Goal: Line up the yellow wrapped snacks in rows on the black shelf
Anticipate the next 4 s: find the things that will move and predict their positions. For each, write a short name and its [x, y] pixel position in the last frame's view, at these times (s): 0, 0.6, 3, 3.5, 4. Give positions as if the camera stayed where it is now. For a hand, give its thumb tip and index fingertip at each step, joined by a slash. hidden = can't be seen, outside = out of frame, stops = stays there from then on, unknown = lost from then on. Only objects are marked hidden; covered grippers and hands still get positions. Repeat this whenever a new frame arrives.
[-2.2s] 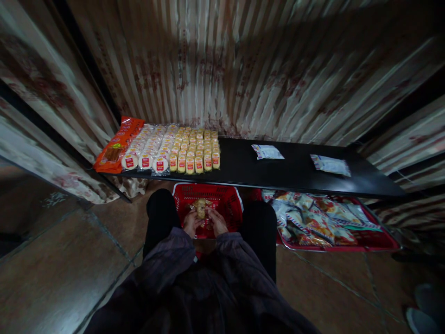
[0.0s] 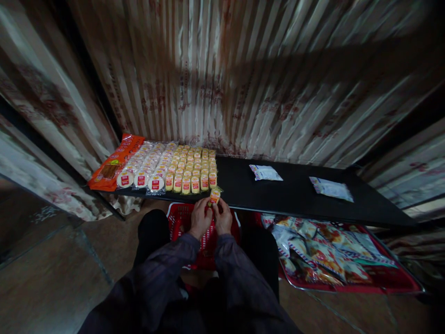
yellow wrapped snack: [215, 196] [214, 185] stops
left hand: [210, 210]/[213, 200] [209, 200]/[214, 190] unknown
right hand: [215, 204]/[216, 198] [216, 190]/[218, 187] unknown

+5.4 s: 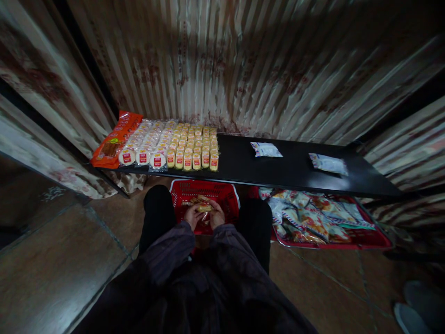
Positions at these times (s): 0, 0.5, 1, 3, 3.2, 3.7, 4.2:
yellow wrapped snack: [204, 208] [205, 207] [204, 208] [199, 204] [200, 203] [205, 201] [205, 199]
right hand: [210, 211]/[210, 203] [208, 209]/[211, 202] [207, 207]/[209, 205] [202, 207]/[202, 206] [202, 205]/[200, 206] unknown

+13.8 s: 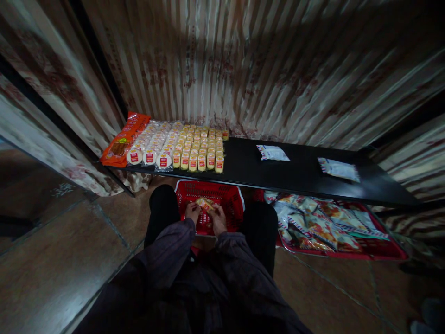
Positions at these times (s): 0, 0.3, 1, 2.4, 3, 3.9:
yellow wrapped snack: [207, 207] [204, 202] [205, 201] [200, 207] [203, 207] [221, 191]
left hand: [201, 206]/[197, 204] [203, 205]/[200, 203] [204, 206]/[201, 201] [198, 209]/[201, 206] [201, 207]/[201, 205] [217, 199]/[219, 199]
right hand: [210, 209]/[212, 207] [208, 209]/[210, 208] [210, 209]/[209, 207] [206, 209]/[206, 206] [205, 210]/[204, 209] [224, 200]/[223, 197]

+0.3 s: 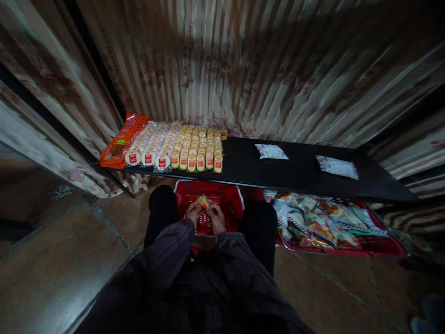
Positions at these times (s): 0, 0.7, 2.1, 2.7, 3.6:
yellow wrapped snack: [204, 202] [204, 201] [200, 207] [203, 207] [220, 191]
left hand: [203, 205]/[200, 204] [204, 206]/[201, 201] [198, 209]/[200, 206] [201, 207]/[201, 205] [216, 199]/[219, 198]
right hand: [208, 209]/[210, 208] [209, 209]/[209, 207] [206, 209]/[205, 206] [204, 210]/[204, 209] [223, 199]/[222, 197]

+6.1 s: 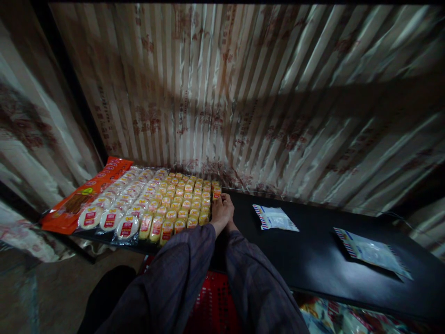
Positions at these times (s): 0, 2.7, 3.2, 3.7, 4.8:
yellow wrapped snack: hidden hidden hidden [191, 302] [179, 315]

